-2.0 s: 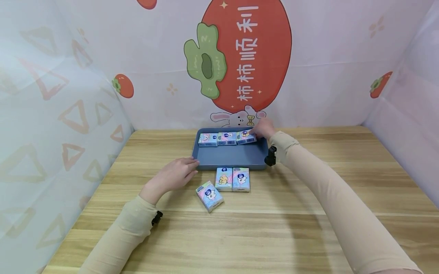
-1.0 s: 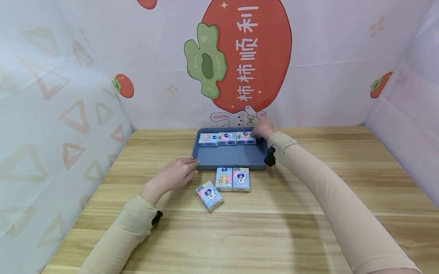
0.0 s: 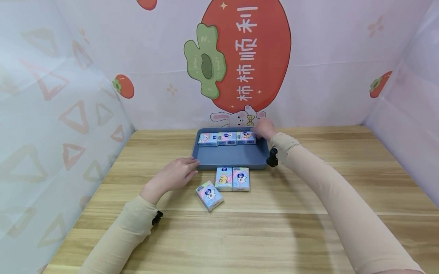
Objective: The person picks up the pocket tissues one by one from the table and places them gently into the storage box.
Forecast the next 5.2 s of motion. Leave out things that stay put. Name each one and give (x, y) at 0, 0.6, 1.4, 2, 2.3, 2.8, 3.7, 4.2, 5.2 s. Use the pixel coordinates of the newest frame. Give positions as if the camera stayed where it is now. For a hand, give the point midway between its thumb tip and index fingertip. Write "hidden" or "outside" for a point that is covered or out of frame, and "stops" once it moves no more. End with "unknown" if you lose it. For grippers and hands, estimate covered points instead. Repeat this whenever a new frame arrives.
right hand: (251, 128) (248, 130) (244, 140) (244, 152) (243, 157) (242, 164) (241, 172) (241, 177) (240, 181)

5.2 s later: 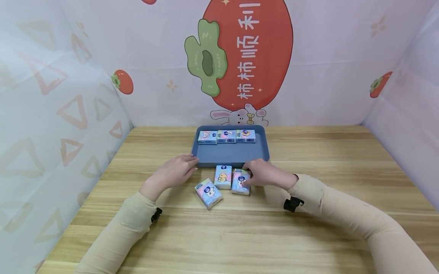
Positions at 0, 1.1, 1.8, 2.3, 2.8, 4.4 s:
tissue pack with white cartoon: (241, 181) (241, 183) (242, 183) (245, 179) (240, 169) (229, 148)
right hand: (239, 180) (236, 179) (237, 174) (241, 171) (240, 162) (230, 141)

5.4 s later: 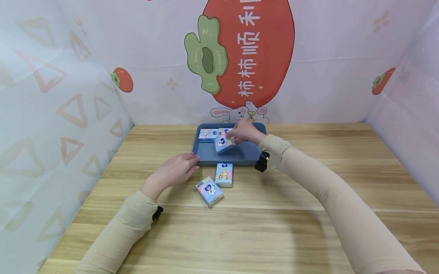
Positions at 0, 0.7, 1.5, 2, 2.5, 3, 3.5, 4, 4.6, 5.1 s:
tissue pack with white cartoon: (225, 143) (224, 142) (219, 143) (215, 143) (213, 144) (210, 144) (208, 144) stops
right hand: (226, 136) (227, 135) (223, 137) (219, 138) (216, 141) (215, 140) (214, 142) stops

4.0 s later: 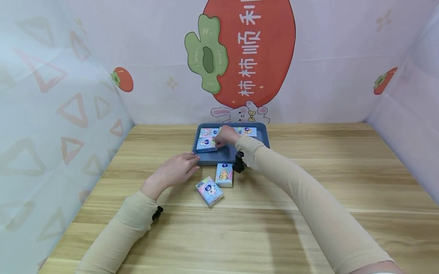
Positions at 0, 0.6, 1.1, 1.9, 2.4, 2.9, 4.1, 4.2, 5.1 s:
right hand: (212, 142) (212, 142) (212, 143) (213, 142) (213, 141) (217, 139) (218, 149) (218, 151) (222, 165)

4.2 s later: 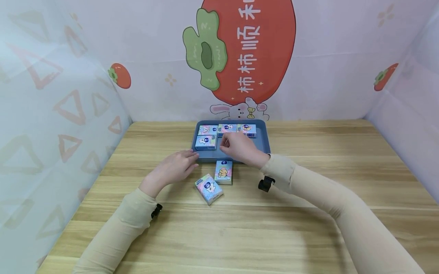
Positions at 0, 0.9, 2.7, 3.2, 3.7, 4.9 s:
right hand: (217, 149) (222, 163) (222, 173) stops

